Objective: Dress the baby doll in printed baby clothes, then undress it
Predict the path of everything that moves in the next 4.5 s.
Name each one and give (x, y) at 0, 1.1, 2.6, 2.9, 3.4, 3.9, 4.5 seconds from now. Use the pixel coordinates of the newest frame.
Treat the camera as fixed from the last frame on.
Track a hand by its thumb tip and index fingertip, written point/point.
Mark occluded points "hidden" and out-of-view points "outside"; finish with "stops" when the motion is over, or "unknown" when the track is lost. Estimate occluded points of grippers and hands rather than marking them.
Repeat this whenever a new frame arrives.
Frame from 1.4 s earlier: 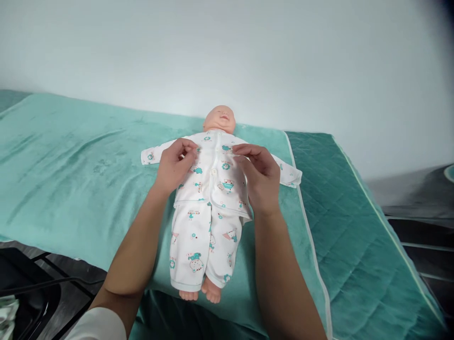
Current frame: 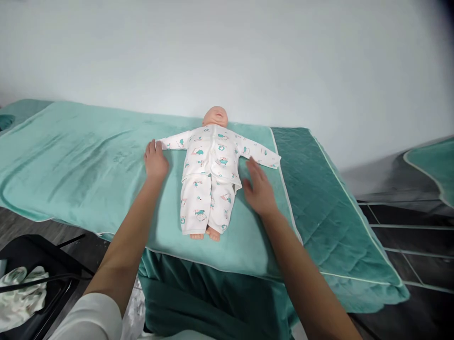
printed baby shirt: (212, 153) (211, 156) (211, 156) (211, 156) (211, 156) (211, 149) (214, 142)
left hand: (160, 157)/(160, 141) (198, 230)/(198, 225) (202, 235)/(206, 238) (211, 239)/(213, 240) (177, 180)/(177, 176) (197, 158)/(195, 149) (198, 151)/(193, 145)
right hand: (246, 180)/(245, 161) (225, 238)/(219, 237) (231, 244)/(226, 240) (220, 242)/(224, 245) (242, 183)/(246, 177) unknown

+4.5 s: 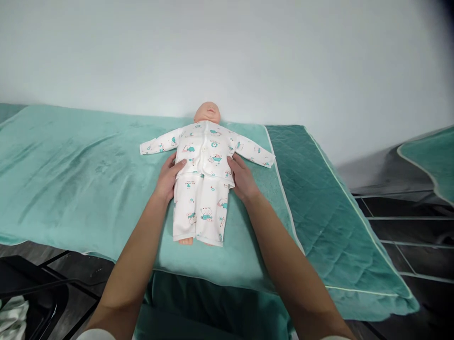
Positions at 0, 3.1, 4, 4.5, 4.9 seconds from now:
cream satin garment: (11, 319) (170, 196) (286, 183) (291, 206) (291, 206)
right hand: (228, 157)/(224, 152) (158, 331)/(201, 153) (280, 184)/(286, 163) (226, 147)/(232, 126) (213, 130)/(210, 125)

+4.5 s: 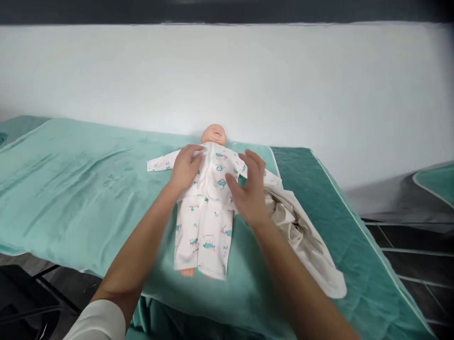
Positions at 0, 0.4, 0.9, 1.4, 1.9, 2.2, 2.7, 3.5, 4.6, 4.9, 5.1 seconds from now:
left hand: (200, 155)/(205, 150) (210, 148)/(218, 145) (210, 147)/(218, 146) (210, 148)/(220, 146) (209, 149)/(219, 149) (210, 148)/(216, 147) (210, 148)/(217, 147) (209, 148)/(216, 146) (209, 160)/(213, 159) stops
right hand: (231, 173)/(238, 154) (219, 152)/(216, 148) (219, 152)/(215, 149) (219, 152)/(216, 149) (217, 154)/(214, 144) (217, 154)/(213, 145) (217, 153)/(213, 147) (216, 153)/(213, 147) (218, 169)/(212, 163) stops

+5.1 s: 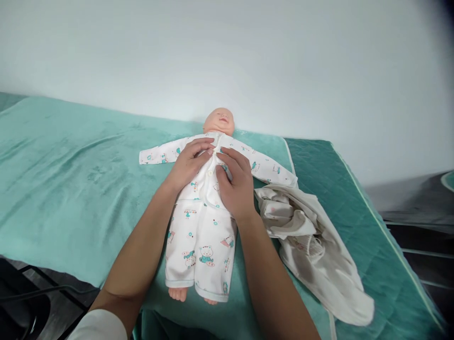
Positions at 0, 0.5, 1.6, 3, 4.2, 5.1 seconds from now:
printed baby shirt: (211, 168) (212, 168) (213, 167) (211, 170) (230, 158) (236, 167)
left hand: (213, 152)/(218, 151) (213, 151)/(217, 151) (212, 174)/(207, 174) (209, 175)/(208, 174) (164, 144)/(160, 146) (185, 150)/(195, 143)
right hand: (221, 167)/(214, 155) (220, 166)/(209, 156) (216, 171)/(215, 174) (212, 174)/(211, 177) (250, 165)/(252, 169) (239, 154)/(232, 142)

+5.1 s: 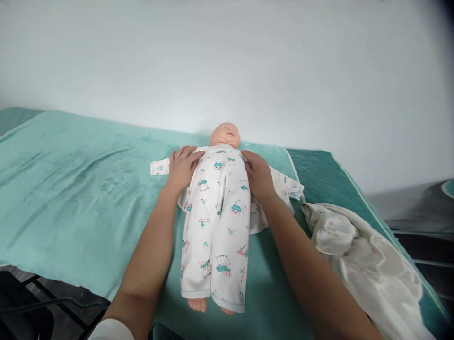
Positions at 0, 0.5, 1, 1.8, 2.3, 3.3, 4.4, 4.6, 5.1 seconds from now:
baby doll: (220, 196) (220, 196) (220, 196) (220, 196) (224, 197) (221, 199) (216, 195) (216, 195) (206, 194)
printed baby shirt: (245, 178) (252, 180) (254, 185) (258, 175) (188, 178) (185, 186) (256, 193) (258, 192) (251, 189)
left hand: (196, 161)/(205, 154) (184, 159)/(194, 152) (189, 163)/(202, 151) (184, 159)/(187, 154) (178, 157)/(180, 148) (182, 161)/(184, 155) (253, 173)/(254, 172) (249, 171)/(251, 169) (230, 157)/(237, 151)
right hand: (248, 165)/(240, 154) (264, 162)/(253, 157) unknown

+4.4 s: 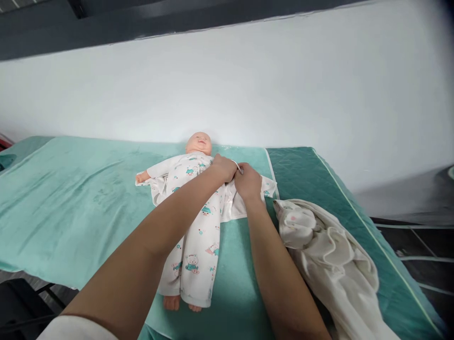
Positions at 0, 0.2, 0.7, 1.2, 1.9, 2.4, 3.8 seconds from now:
baby doll: (194, 199) (193, 199) (176, 198) (185, 200) stops
printed baby pants: (193, 236) (193, 236) (193, 236) (193, 236) (183, 228) (183, 235) (183, 231)
left hand: (228, 177)/(230, 175) (224, 175)/(228, 172) (200, 164)/(208, 157) (217, 170)/(224, 164) (171, 173)/(173, 166) (179, 179)/(170, 184) (165, 194)/(164, 198)
right hand: (239, 171)/(235, 167) (241, 170)/(237, 166) (245, 172)/(241, 165) (262, 165)/(266, 159) (199, 173)/(199, 166) (189, 182)/(199, 172) (203, 199)/(206, 203)

